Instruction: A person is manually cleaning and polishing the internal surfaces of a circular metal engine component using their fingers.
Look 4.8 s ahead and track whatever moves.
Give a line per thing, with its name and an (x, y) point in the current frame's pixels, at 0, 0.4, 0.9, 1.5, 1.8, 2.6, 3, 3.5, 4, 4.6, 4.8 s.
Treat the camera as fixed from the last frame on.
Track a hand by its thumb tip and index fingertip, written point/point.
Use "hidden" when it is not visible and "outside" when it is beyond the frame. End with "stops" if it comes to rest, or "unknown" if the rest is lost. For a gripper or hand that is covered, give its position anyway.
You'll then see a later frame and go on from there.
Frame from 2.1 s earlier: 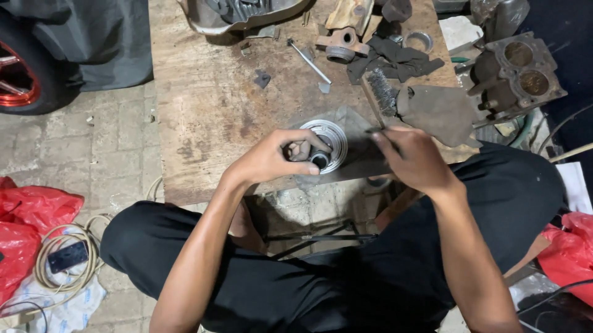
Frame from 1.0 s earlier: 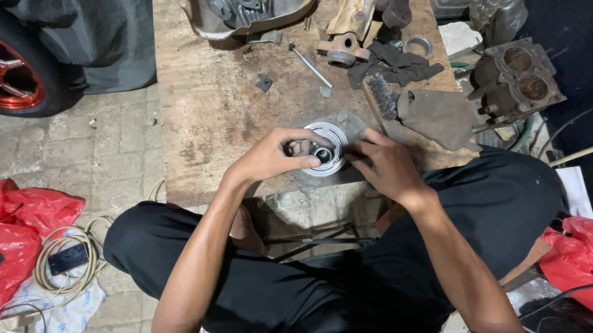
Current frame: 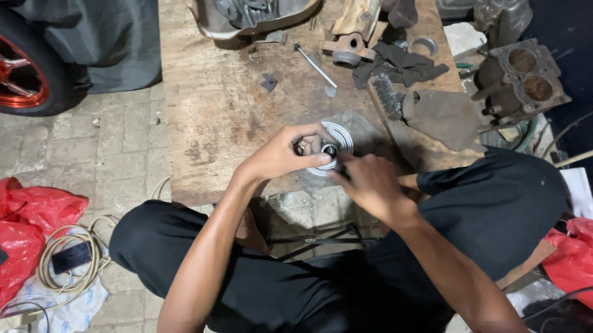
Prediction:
right hand: (332, 173)/(345, 172) (334, 176)/(352, 183) (332, 172)/(344, 185) (330, 170)/(342, 180) (336, 175)/(343, 172) (331, 171)/(345, 181) (325, 174)/(348, 181) (329, 173)/(344, 178) (323, 177)/(345, 184) (317, 176)/(336, 174) (321, 173)/(336, 179)

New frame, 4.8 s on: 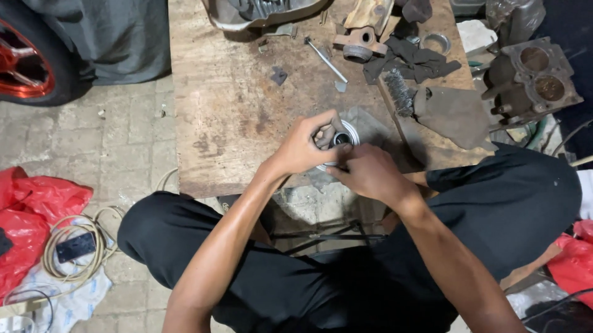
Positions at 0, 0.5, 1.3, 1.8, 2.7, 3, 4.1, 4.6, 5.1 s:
right hand: (331, 165)/(345, 172) (330, 164)/(340, 173) (333, 167)/(351, 170) (326, 166)/(345, 173) (328, 165)/(344, 167) (329, 171)/(343, 171) (328, 168)/(347, 173) (336, 171)/(349, 176) (334, 174)/(351, 183)

